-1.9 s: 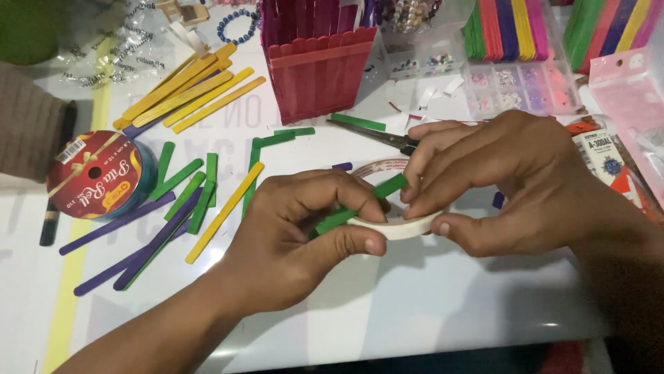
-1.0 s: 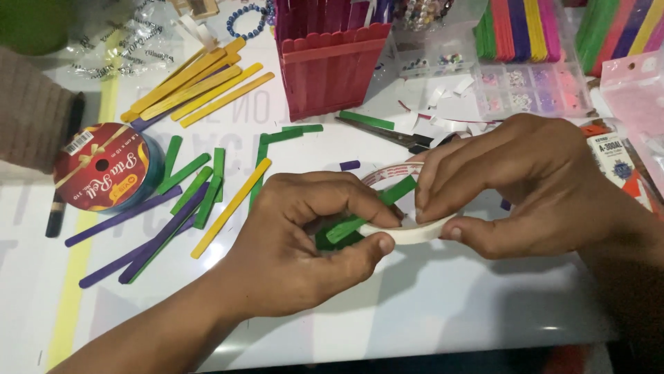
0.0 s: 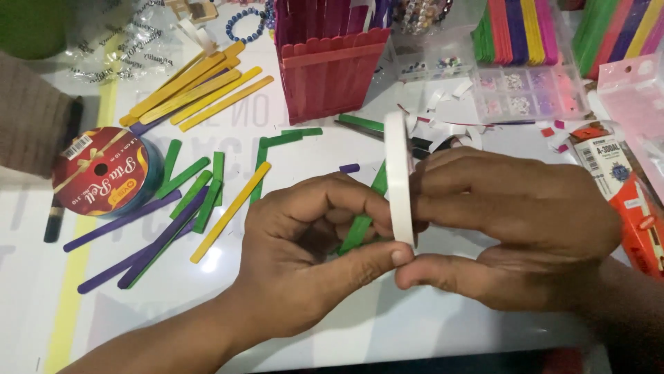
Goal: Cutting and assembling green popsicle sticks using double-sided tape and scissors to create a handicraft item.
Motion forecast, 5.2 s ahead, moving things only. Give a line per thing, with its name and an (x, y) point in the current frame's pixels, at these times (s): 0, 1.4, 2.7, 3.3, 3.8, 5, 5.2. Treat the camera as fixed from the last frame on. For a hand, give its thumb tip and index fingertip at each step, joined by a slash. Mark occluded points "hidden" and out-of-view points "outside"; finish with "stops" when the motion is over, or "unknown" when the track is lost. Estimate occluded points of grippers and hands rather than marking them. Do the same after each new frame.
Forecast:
white double-sided tape roll: (400, 182) (394, 242) (382, 261) (395, 279) (386, 257) (382, 222) (380, 224)
cut green popsicle stick: (368, 208) (374, 183) (374, 180) (385, 193) (363, 175) (332, 149) (323, 143)
left hand: (407, 253)/(390, 227) (384, 228)/(388, 195) (382, 227)/(385, 203) (398, 238)/(397, 215) (374, 217)/(375, 194) (354, 192)/(349, 159) (336, 184)/(342, 155)
right hand: (390, 285)/(402, 206) (430, 228)/(441, 240) (415, 250)/(430, 267) (418, 256)/(423, 250) (402, 278)/(436, 230) (423, 242)/(395, 173) (431, 271)/(392, 232)

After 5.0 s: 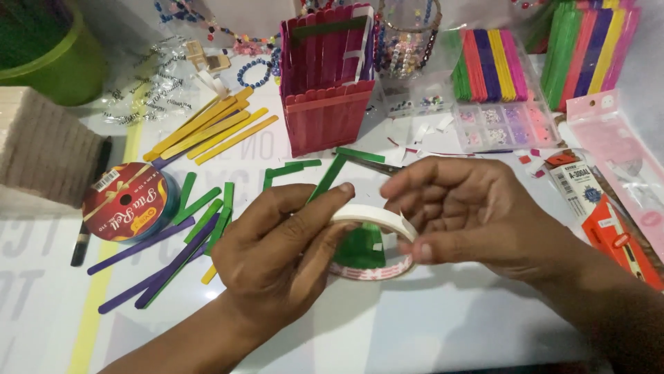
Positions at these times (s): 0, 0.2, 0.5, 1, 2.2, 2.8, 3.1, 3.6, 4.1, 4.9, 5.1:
white double-sided tape roll: (370, 242) (368, 243) (404, 190) (400, 199) (444, 213) (434, 189) (405, 176) (394, 196) (420, 227) (444, 226) (479, 228)
cut green popsicle stick: (327, 181) (319, 176) (332, 184) (350, 200) (335, 173) (351, 201) (366, 213) (375, 221) (384, 243) (379, 240) (380, 235)
left hand: (346, 216)/(341, 189) (331, 209)/(334, 185) (377, 256)/(344, 196) (367, 223)/(358, 222) (331, 194)/(327, 140) (353, 214)/(354, 205) (370, 226)/(359, 225) (376, 238)/(364, 235) (378, 256)/(384, 231) (393, 263)/(376, 237) (384, 254)/(369, 236)
right hand: (407, 259)/(382, 199) (412, 283)/(379, 251) (392, 246)/(397, 226) (379, 240)/(383, 215) (431, 203)/(443, 206) (426, 187)/(436, 169) (394, 230)/(408, 154) (396, 237)/(402, 174) (410, 249)/(396, 204) (415, 242)/(428, 246) (417, 236)/(433, 237)

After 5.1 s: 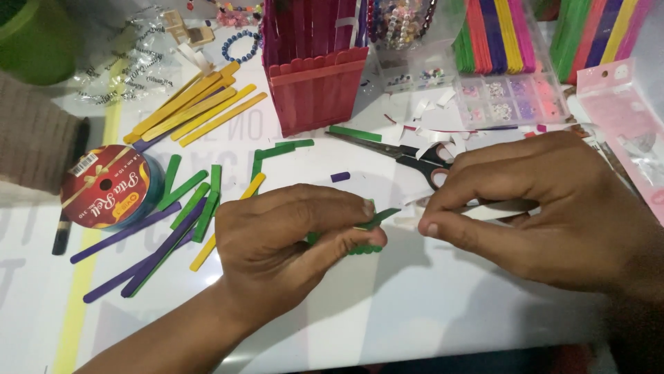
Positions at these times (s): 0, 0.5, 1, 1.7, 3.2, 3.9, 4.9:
white double-sided tape roll: (486, 210) (426, 207) (430, 190) (449, 197) (390, 179) (407, 190) (406, 193)
cut green popsicle stick: (378, 218) (387, 241) (388, 234) (394, 256) (368, 211) (358, 227) (368, 229)
left hand: (382, 239)/(366, 220) (356, 247)/(374, 244) (386, 264)/(377, 229) (389, 266)/(390, 252) (375, 212)/(366, 203) (369, 216)/(371, 205) (381, 224)/(375, 210)
right hand: (417, 219)/(435, 219) (412, 231)/(397, 186) (415, 215)/(415, 172) (419, 232)/(418, 195) (383, 211)/(386, 216) (372, 226)/(384, 233) (379, 243)/(382, 243)

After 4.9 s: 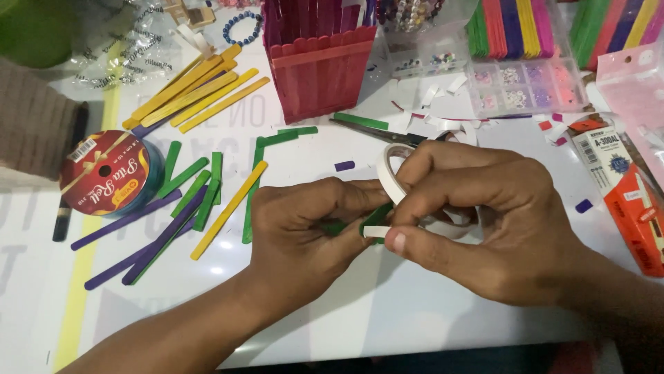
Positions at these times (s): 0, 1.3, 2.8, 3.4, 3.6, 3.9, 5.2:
white double-sided tape roll: (415, 184) (435, 173) (464, 199) (463, 179) (464, 182) (457, 182) (470, 206)
cut green popsicle stick: (373, 220) (378, 214) (398, 168) (380, 163) (382, 168) (379, 185) (402, 228)
left hand: (387, 216)/(382, 200) (389, 224)/(411, 185) (354, 188)/(371, 166) (325, 171)/(341, 157) (325, 174)/(342, 160) (333, 178)/(352, 170) (387, 250)/(402, 218)
right hand: (385, 236)/(388, 235) (381, 210)/(398, 210) (432, 211)/(423, 215) (431, 183)/(433, 184) (435, 184)/(439, 184) (429, 188)/(443, 191) (422, 217)/(427, 224)

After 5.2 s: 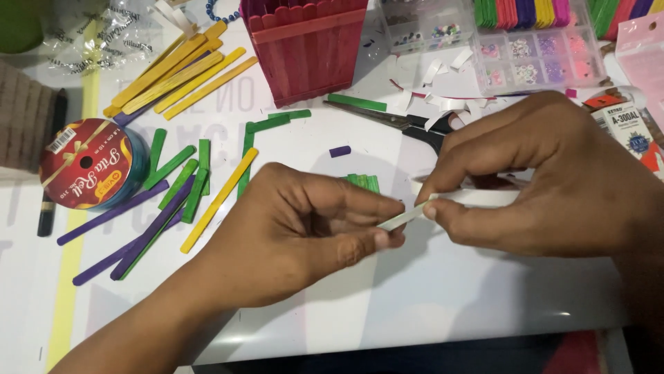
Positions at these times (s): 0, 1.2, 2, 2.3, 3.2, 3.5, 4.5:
white double-sided tape roll: (475, 194) (486, 185) (462, 201) (467, 205) (463, 196) (470, 196) (441, 160)
cut green popsicle stick: (399, 219) (380, 219) (399, 229) (405, 233) (407, 232) (404, 233) (412, 247)
left hand: (384, 245)/(400, 208) (378, 233)/(386, 224) (402, 242)/(397, 253) (403, 239)/(415, 239) (407, 237)/(402, 249) (410, 235)/(412, 249) (418, 266)/(401, 181)
right hand: (422, 207)/(428, 215) (423, 205)/(443, 208) (424, 225)/(440, 238) (426, 232)/(422, 239) (437, 237)/(422, 212) (446, 238)/(409, 155) (477, 202)/(419, 211)

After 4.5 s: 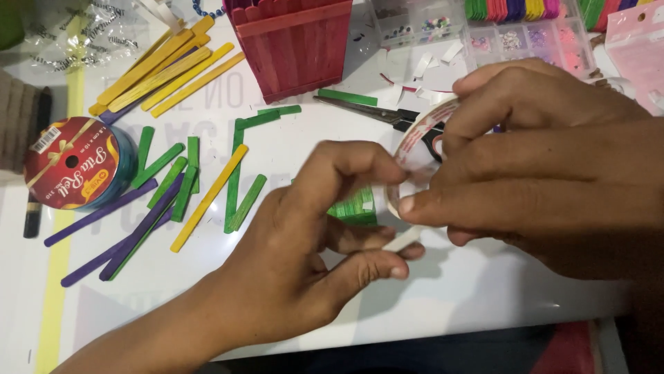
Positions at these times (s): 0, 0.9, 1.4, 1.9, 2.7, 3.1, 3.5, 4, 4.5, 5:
white double-sided tape roll: (427, 154) (358, 110) (351, 111) (326, 99) (316, 91) (315, 87) (337, 101) (348, 123) (349, 123) (353, 144)
cut green popsicle stick: (399, 242) (362, 207) (359, 208) (345, 212) (341, 202) (335, 221) (345, 228) (347, 230) (348, 232) (349, 236)
black-handled scissors: (396, 117) (396, 117) (396, 117) (400, 128) (479, 139) (522, 165) (499, 178) (472, 183) (471, 183) (462, 188)
left hand: (406, 261)/(388, 175) (386, 238)/(391, 162) (387, 227)/(391, 160) (355, 198)/(370, 149) (353, 211)/(356, 123) (347, 230)/(352, 111) (362, 242)/(376, 141) (370, 246)/(380, 154) (372, 246)/(381, 150) (372, 248)/(388, 152)
right hand: (464, 196)/(407, 206) (445, 149)/(443, 125) (480, 85)/(494, 74) (458, 149)/(454, 142) (529, 201)/(473, 143) (594, 186)/(508, 168) (609, 248)/(493, 175) (554, 240)/(484, 180) (547, 236)/(479, 181) (538, 245)/(468, 192)

